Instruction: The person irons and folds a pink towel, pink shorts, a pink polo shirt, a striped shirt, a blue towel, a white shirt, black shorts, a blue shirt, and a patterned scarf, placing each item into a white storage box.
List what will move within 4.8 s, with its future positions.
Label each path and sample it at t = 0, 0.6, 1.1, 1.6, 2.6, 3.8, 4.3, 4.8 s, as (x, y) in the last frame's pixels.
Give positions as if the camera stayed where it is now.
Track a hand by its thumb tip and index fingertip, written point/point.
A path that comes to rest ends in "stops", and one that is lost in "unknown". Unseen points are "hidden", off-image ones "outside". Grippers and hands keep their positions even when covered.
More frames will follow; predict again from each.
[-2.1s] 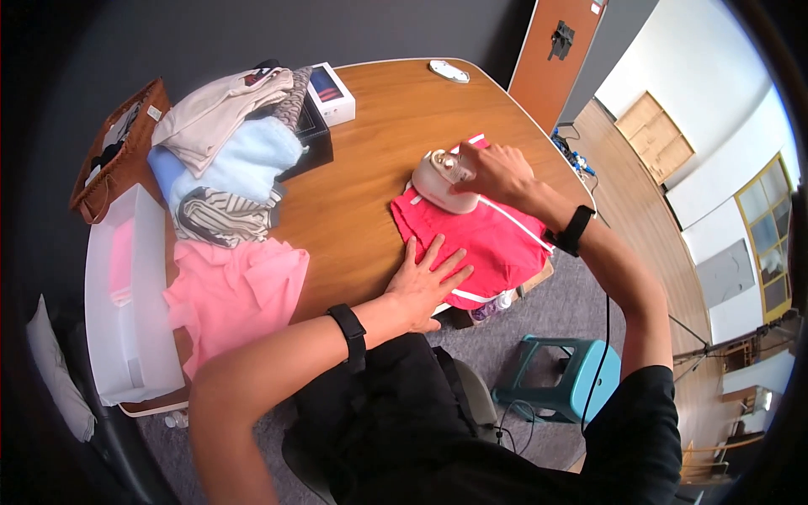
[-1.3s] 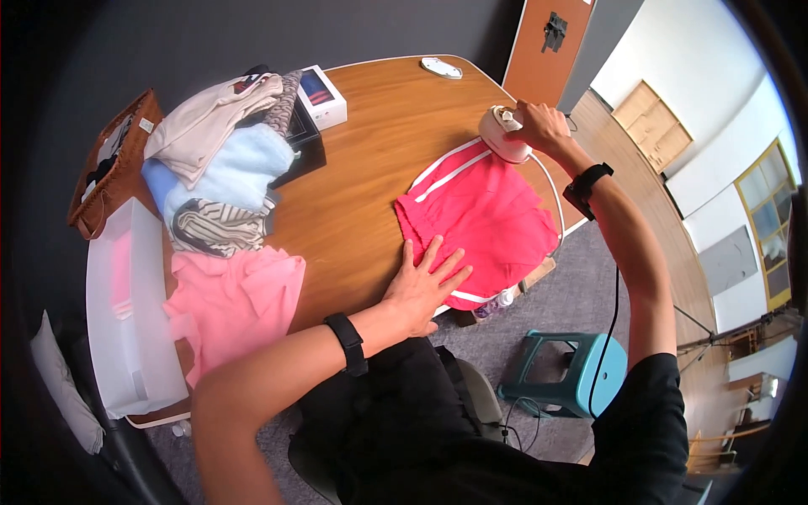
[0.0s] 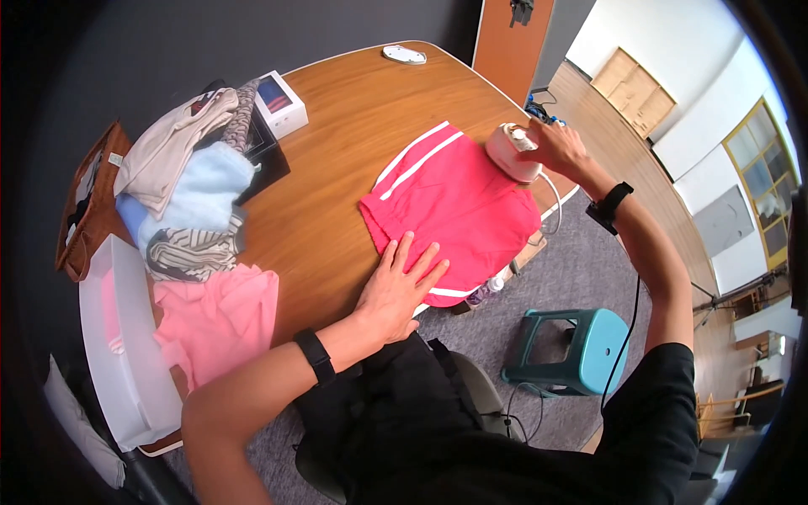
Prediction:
white handheld iron: (513, 151) (555, 153) (556, 154) (555, 153) (519, 174) (518, 139) (478, 189) (497, 157)
hot pink shorts with white stripes: (449, 212) (450, 207) (463, 188) (473, 215) (456, 196) (450, 198) (439, 206) (442, 202)
left hand: (415, 323)/(444, 261) (478, 287)/(503, 257) (506, 207)/(496, 222) (454, 233)/(430, 179) (457, 269)/(462, 243) (434, 274)/(444, 242) (436, 285)/(456, 249) (434, 287)/(450, 251)
right hand: (520, 157)/(536, 139) (558, 157)/(575, 143) (561, 157)/(577, 144) (559, 158)/(576, 144) (532, 188)/(546, 158) (524, 145)/(536, 120) (493, 200)/(505, 164) (505, 163)/(523, 140)

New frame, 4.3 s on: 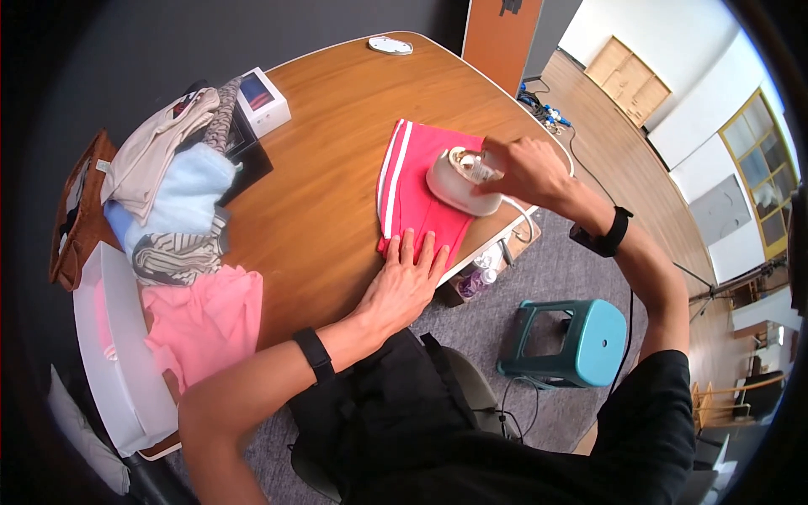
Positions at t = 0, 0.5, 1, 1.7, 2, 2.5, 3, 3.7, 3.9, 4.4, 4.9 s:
white handheld iron: (463, 181) (483, 147) (445, 158) (436, 137) (456, 124) (411, 150) (445, 120) (472, 140) (494, 124) (487, 149) (509, 120)
left hand: (422, 281)/(441, 243) (420, 283)/(436, 245) (409, 303)/(440, 251) (409, 305)/(441, 255) (406, 306)/(441, 255) (403, 309)/(442, 254) (402, 311)/(441, 256) (404, 307)/(439, 258) (405, 306)/(440, 257) (405, 305)/(439, 257) (407, 308)/(429, 254)
right hand: (479, 191)/(492, 154) (492, 153)/(511, 129) (461, 167)/(473, 128) (447, 143)/(461, 112) (464, 129)/(476, 102) (425, 158)/(435, 120) (449, 126)/(466, 101) (482, 147)/(495, 120) (500, 131)/(513, 105) (498, 156)/(516, 133) (517, 129)/(533, 105)

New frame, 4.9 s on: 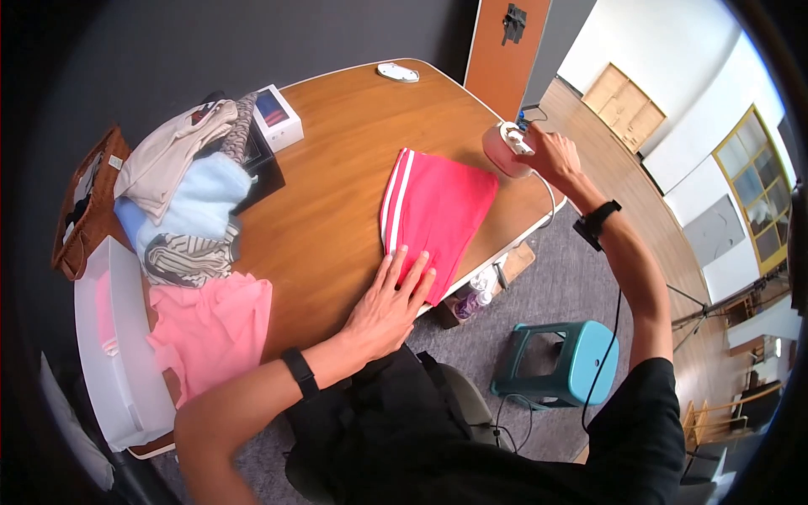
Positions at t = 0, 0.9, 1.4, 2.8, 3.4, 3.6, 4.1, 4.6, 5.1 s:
white handheld iron: (508, 149) (440, 166) (433, 245) (523, 168) stops
hot pink shorts with white stripes: (434, 217) (427, 224) (434, 203) (406, 263) (412, 264) (415, 266) (411, 247) (416, 247) (418, 246)
left hand: (410, 321)/(432, 271) (399, 322)/(418, 283) (401, 323)/(410, 290) (382, 338)/(399, 313) (386, 340)/(413, 289) (393, 319)/(411, 285) (376, 249)/(372, 247) (394, 253)/(393, 217) unknown
right hand: (515, 157)/(530, 135) (444, 170)/(459, 144) (450, 260)/(464, 222) (453, 307)/(428, 268) (446, 319)/(421, 285) (453, 311)/(428, 285) (445, 234)/(440, 245) (439, 246)/(449, 222) (429, 271)/(439, 224)

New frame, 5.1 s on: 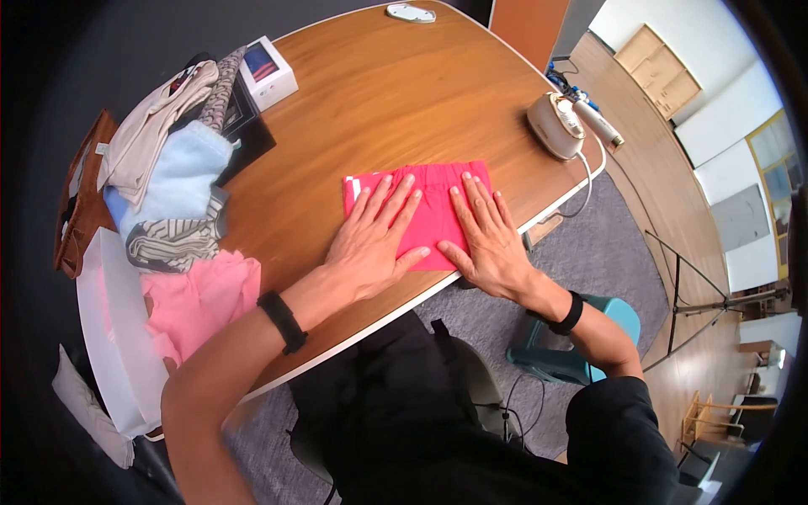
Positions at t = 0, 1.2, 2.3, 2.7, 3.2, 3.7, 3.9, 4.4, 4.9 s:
hot pink shorts with white stripes: (429, 215) (283, 412) (135, 371) (143, 362) (145, 380) (120, 374) (121, 367) (127, 387) (127, 387)
light pink polo shirt: (202, 298) (202, 298) (202, 298) (202, 298) (202, 298) (202, 298) (202, 298) (202, 298) (187, 344)
right hand: (441, 246)/(456, 189) (355, 353)/(340, 317) (316, 291)/(308, 272) (320, 284)/(314, 270) (326, 280)/(320, 270) (320, 285)/(316, 277) (317, 289)/(311, 283) (315, 295)/(307, 290) (315, 298)/(307, 295)

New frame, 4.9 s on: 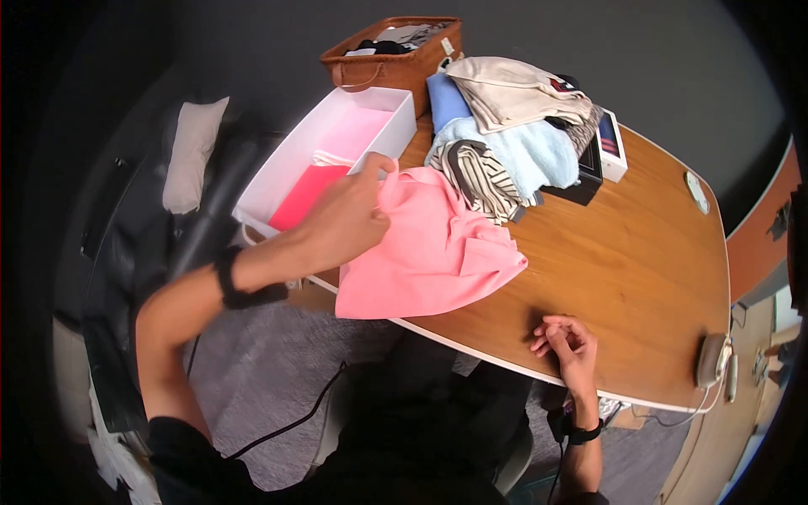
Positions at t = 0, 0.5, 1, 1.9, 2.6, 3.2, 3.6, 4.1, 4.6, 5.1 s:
white handheld iron: (713, 360) (713, 360) (713, 360) (713, 360) (713, 360) (712, 358) (715, 359) (690, 346) (712, 348) (710, 343)
light pink polo shirt: (427, 250) (483, 314) (700, 264) (641, 302) (633, 309) (630, 306) (636, 310) (640, 336) (649, 324) (663, 318)
left hand: (366, 216)/(385, 175) (568, 298)/(593, 294) (718, 108)/(731, 98) (581, 332)/(600, 326) (561, 360)/(596, 360) (585, 393)/(631, 361) (589, 401)/(634, 378) (557, 385)/(603, 388) (562, 367)/(615, 352) (596, 342)/(631, 340)
right hand: (550, 328)/(543, 319) (504, 367)/(543, 271) (752, 282)/(746, 254) (609, 407)/(623, 376) (661, 395)/(667, 391) (720, 358)/(738, 345) (715, 366)/(733, 356) (696, 364)/(715, 338) (715, 354)/(731, 343) (711, 363)/(731, 338)

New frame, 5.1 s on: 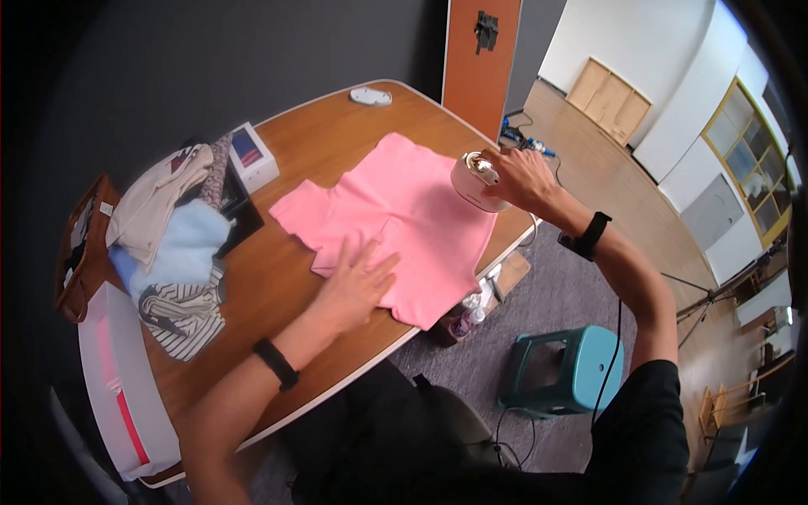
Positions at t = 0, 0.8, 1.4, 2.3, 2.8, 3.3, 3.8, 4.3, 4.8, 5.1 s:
white handheld iron: (478, 181) (473, 184) (445, 241) (402, 210) (414, 198) (474, 163) (420, 180) (427, 166) (439, 149) (387, 195)
light pink polo shirt: (398, 225) (387, 230) stops
left hand: (368, 303)/(392, 270) (398, 304)/(389, 258) (389, 301)/(380, 248) (399, 323)/(382, 268) (398, 323)/(383, 268) unknown
right hand: (488, 196)/(485, 160) (477, 193)/(488, 166) (456, 254)/(455, 217) (411, 219)/(414, 185) (430, 204)/(432, 176) (480, 165)/(485, 145) (440, 187)/(434, 154) (436, 171)/(443, 150) (450, 153)/(454, 128) (406, 198)/(404, 167)

